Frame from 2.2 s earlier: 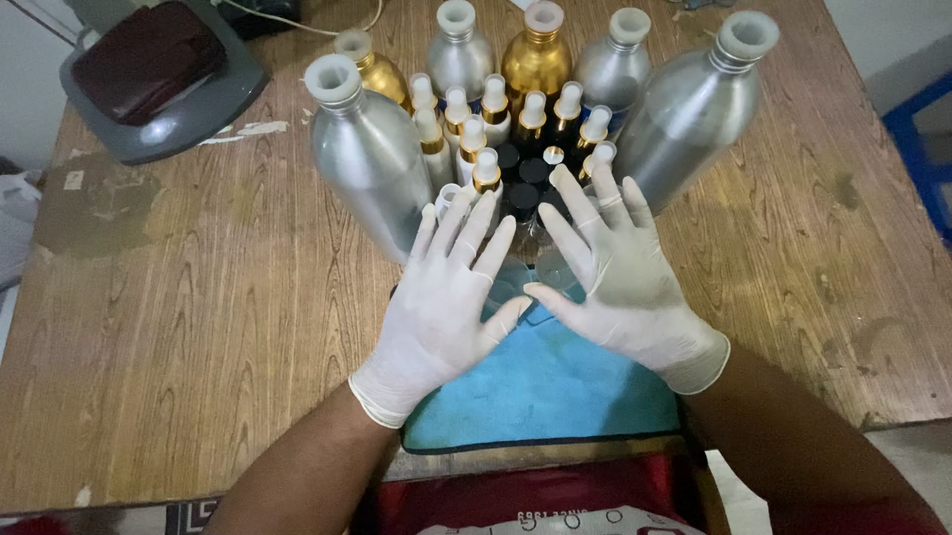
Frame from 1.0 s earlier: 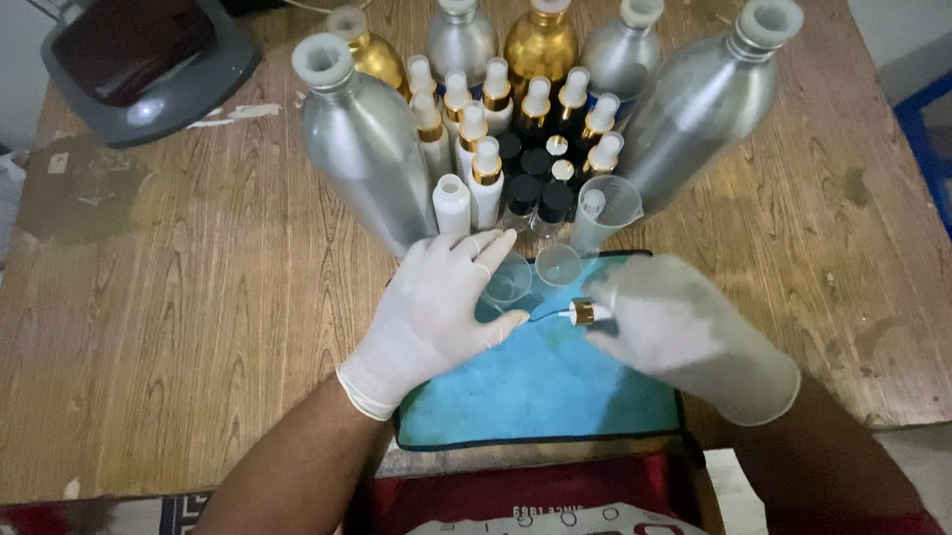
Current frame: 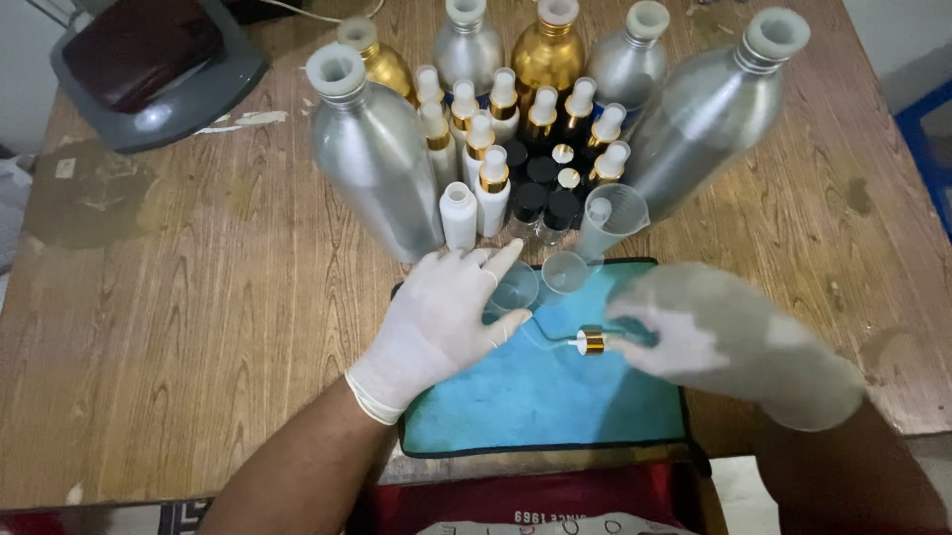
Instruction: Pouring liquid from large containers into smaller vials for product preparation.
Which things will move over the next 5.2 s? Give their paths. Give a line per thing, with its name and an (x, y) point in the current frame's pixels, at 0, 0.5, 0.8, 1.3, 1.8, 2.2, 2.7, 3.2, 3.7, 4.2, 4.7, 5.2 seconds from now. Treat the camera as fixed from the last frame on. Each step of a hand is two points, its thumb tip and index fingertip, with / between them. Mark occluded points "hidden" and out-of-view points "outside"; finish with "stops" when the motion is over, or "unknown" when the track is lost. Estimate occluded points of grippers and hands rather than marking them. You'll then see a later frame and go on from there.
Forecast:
white and gold spray pump with tube: (592, 343) (592, 343) (592, 343) (592, 343) (592, 343) (592, 343) (592, 343) (592, 343) (592, 343) (578, 344) (569, 373) (578, 339)
small white uncapped bottle: (458, 215) (458, 215) (458, 215) (458, 215) (458, 215) (450, 225) (456, 248) (454, 230) (447, 215) stops
left hand: (523, 318)/(517, 240) (519, 330)/(505, 242) (518, 327)/(497, 244) (468, 278)/(442, 231) (464, 260)/(440, 196) (467, 258)/(454, 199) (468, 251)/(462, 230) (468, 227)/(461, 210) (462, 241)/(457, 197) (511, 334)/(497, 240) (517, 336)/(515, 247) (512, 331)/(510, 242)
right hand: (605, 343)/(606, 325) (604, 216)/(603, 205) (602, 218)/(602, 207) (602, 206)/(609, 202) (535, 233)/(532, 208) (530, 235)/(535, 205) (530, 233)/(532, 206) (544, 223)/(546, 193) (631, 217)/(632, 175) (588, 375)/(586, 338) (573, 386)/(564, 361) (573, 321)/(577, 287)

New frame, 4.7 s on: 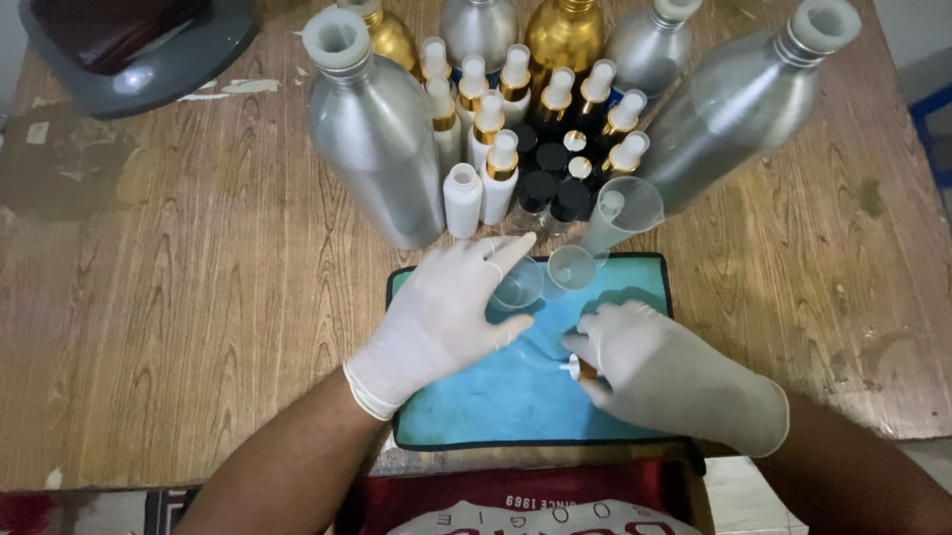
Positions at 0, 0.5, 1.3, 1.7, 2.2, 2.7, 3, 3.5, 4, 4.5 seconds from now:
white and gold spray pump with tube: (585, 369) (620, 338) stops
large silver aluminium bottle: (729, 119) (729, 119) (729, 119) (729, 119) (742, 119) (821, 210) (808, 271) (794, 280) (775, 282) (768, 280)
translucent white bottle cap: (824, 24) (824, 24) (824, 24) (824, 24) (824, 24) (924, 119) (900, 199) (902, 219) (854, 202) (828, 184)
left hand: (526, 326)/(529, 234) (520, 320)/(523, 227) (524, 326)/(528, 222) (528, 330)/(519, 224) (534, 334)/(529, 239) (641, 275)/(707, 163) (819, 231)/(914, 132) (794, 246)/(918, 158) (829, 219)/(938, 129) (875, 283)/outside
right hand: (578, 378)/(569, 352) (582, 312)/(588, 277) (557, 317)/(557, 269) (750, 199)/(829, 125) (681, 168)/(755, 95) (759, 250)/(801, 160) (722, 294)/(798, 156) (706, 314)/(731, 237) (705, 302)/(716, 254) (699, 304)/(715, 225)

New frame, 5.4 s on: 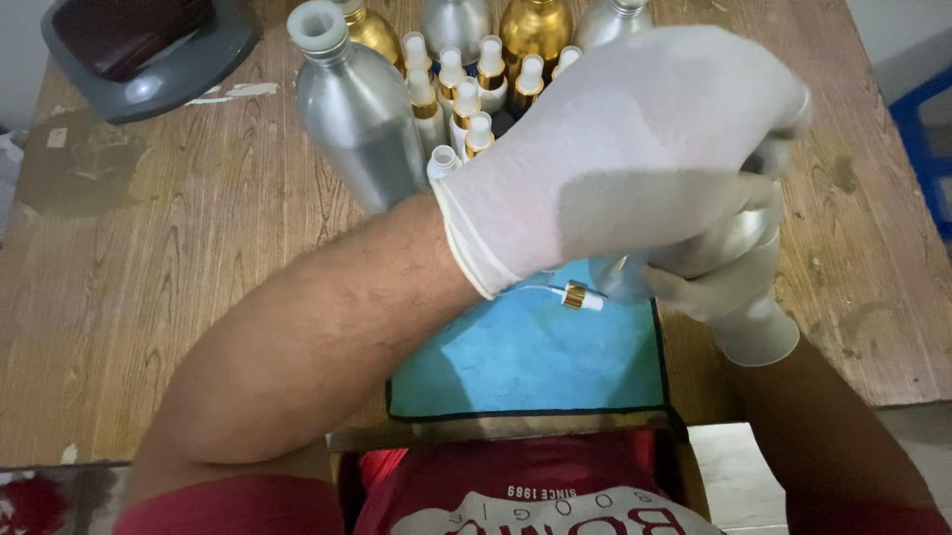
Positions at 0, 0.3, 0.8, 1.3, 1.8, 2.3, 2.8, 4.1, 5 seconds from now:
large silver aluminium bottle: (707, 248) (707, 254) (703, 272) (712, 259) (703, 242) (675, 266) (655, 273) (639, 271) (639, 274)
translucent white bottle cap: (765, 158) (770, 154) (715, 171) (652, 191) (581, 213) (468, 279) (460, 271) stops
left hand: (685, 124)/(726, 63) (649, 104)/(680, 68) (777, 181)/(763, 144) (822, 164)/(788, 77) (594, 253)/(591, 172) (472, 310)/(481, 262) (465, 296)/(474, 252) stops
right hand: (652, 274)/(691, 191) (639, 286)/(704, 173) (644, 270)/(714, 141) (640, 283)/(706, 180) (681, 299)/(721, 226) (665, 333)/(679, 199) (647, 334)/(660, 216) (639, 330)/(641, 222) (640, 330)/(635, 229)

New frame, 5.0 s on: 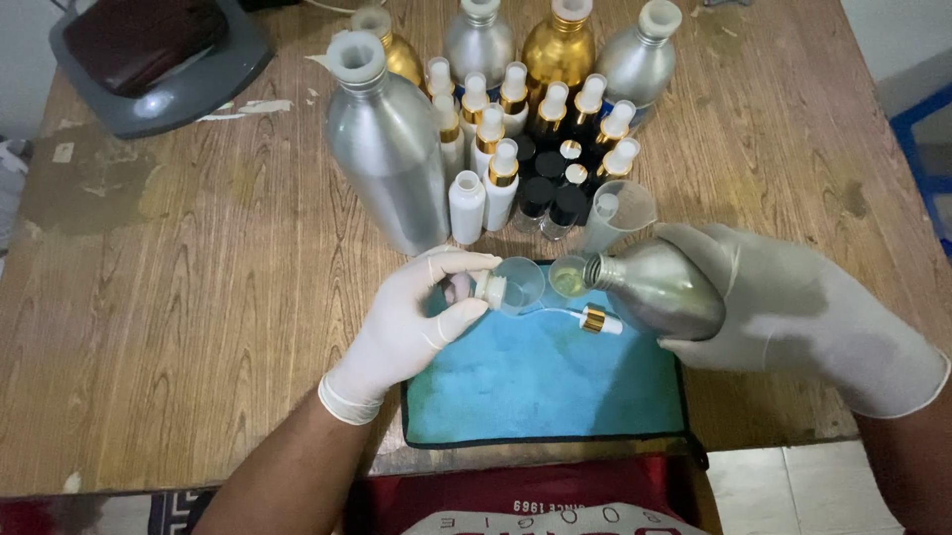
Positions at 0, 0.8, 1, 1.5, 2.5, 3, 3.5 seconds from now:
large silver aluminium bottle: (662, 290) (659, 288) (661, 288) (668, 289) (755, 277) (745, 289) (742, 290)
translucent white bottle cap: (483, 288) (487, 286) (485, 284) (475, 277) (801, 190) (818, 197) (818, 193)
left hand: (488, 309)/(496, 265) (490, 310)/(495, 261) (490, 310)/(492, 260) (482, 303)/(480, 252) (778, 233)/(818, 149) (663, 168)/(787, 144) (825, 231)/(817, 171)
right hand: (663, 347)/(656, 244) (654, 342)/(660, 239) (660, 345)/(666, 242) (658, 350)/(645, 243) (720, 269)/(748, 186) (685, 249)/(726, 151) (641, 269)/(715, 159)

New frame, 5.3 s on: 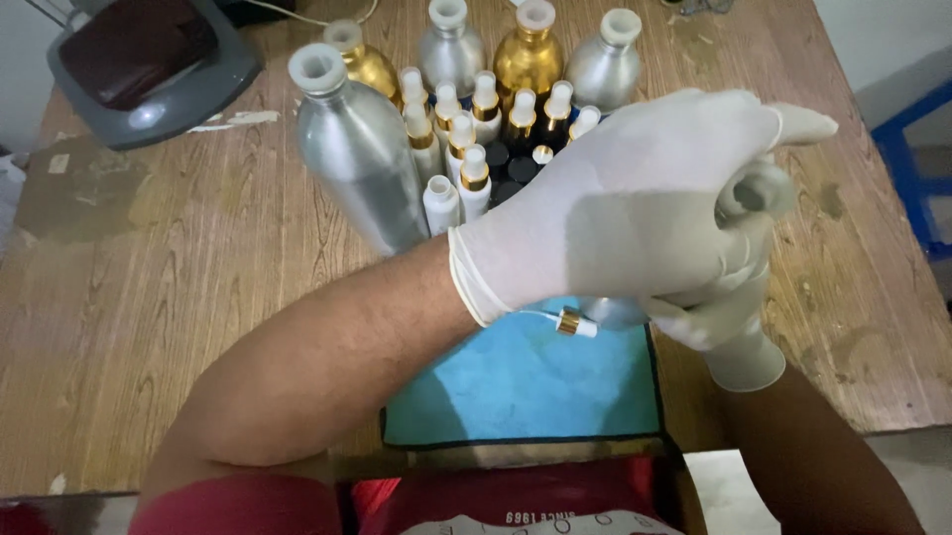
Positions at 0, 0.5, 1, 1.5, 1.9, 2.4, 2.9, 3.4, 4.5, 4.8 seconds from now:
large silver aluminium bottle: (699, 293) (760, 243) (630, 311) (630, 304) (626, 300) (626, 303) (689, 284) (690, 284) (717, 247) (772, 178)
translucent white bottle cap: (760, 192) (781, 201) (771, 209) (787, 199) (772, 196) (772, 206) (768, 194) (769, 196) (806, 205) (875, 99)
left hand: (851, 256)/(938, 205) (750, 242)/(856, 132) (745, 230)/(858, 139) (738, 222)/(851, 167) (752, 225)/(836, 172) (780, 224)/(835, 209) (775, 231)/(829, 152) (818, 218)/(819, 136) (679, 280)/(733, 161) (491, 362)/(515, 302)
right hand: (654, 289)/(673, 236) (709, 242)/(687, 247) (657, 302)/(666, 258) (663, 300)/(681, 218) (664, 307)/(686, 212) (660, 303)/(692, 201) (658, 307)/(680, 235) (664, 304)/(691, 226) (708, 264)/(751, 176) (733, 224)/(818, 133)

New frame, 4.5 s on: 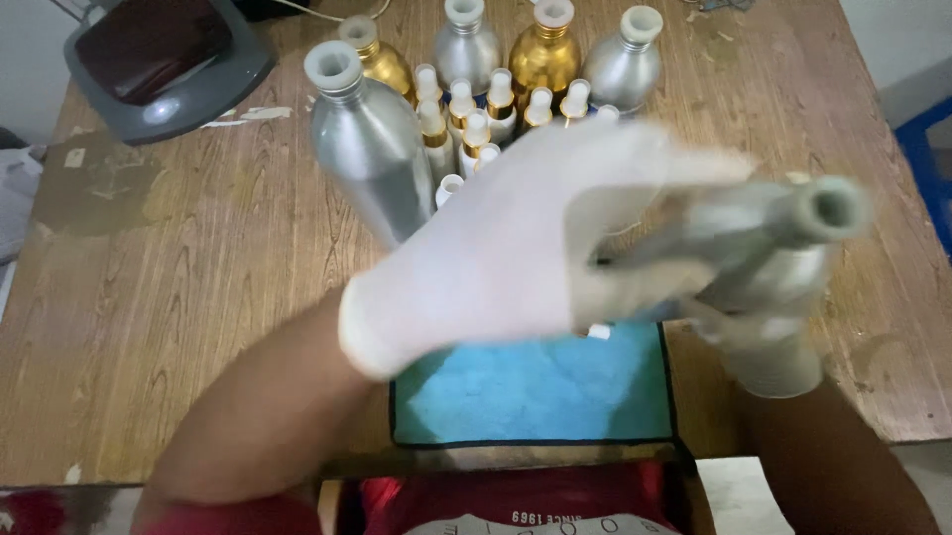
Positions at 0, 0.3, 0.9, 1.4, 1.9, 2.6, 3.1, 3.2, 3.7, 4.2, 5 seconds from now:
large silver aluminium bottle: (736, 250) (796, 179) (707, 125) stops
translucent white bottle cap: (831, 208) (909, 98) (774, 34) stops
small clear measuring cup: (560, 285) (560, 285) (560, 285) (560, 285) (560, 285) (560, 285) (561, 288) (560, 287) (550, 285) (532, 283) (530, 285)
left hand: (700, 284)/(760, 162) (504, 364)/(530, 304) (488, 332)/(494, 291) (500, 339)/(503, 263) (507, 344)/(502, 253) (509, 337)/(506, 244) (508, 327)/(506, 247) stops
right hand: (724, 267)/(771, 177) (751, 226)/(843, 134) (666, 163)/(762, 77) (697, 166)/(784, 75) unknown

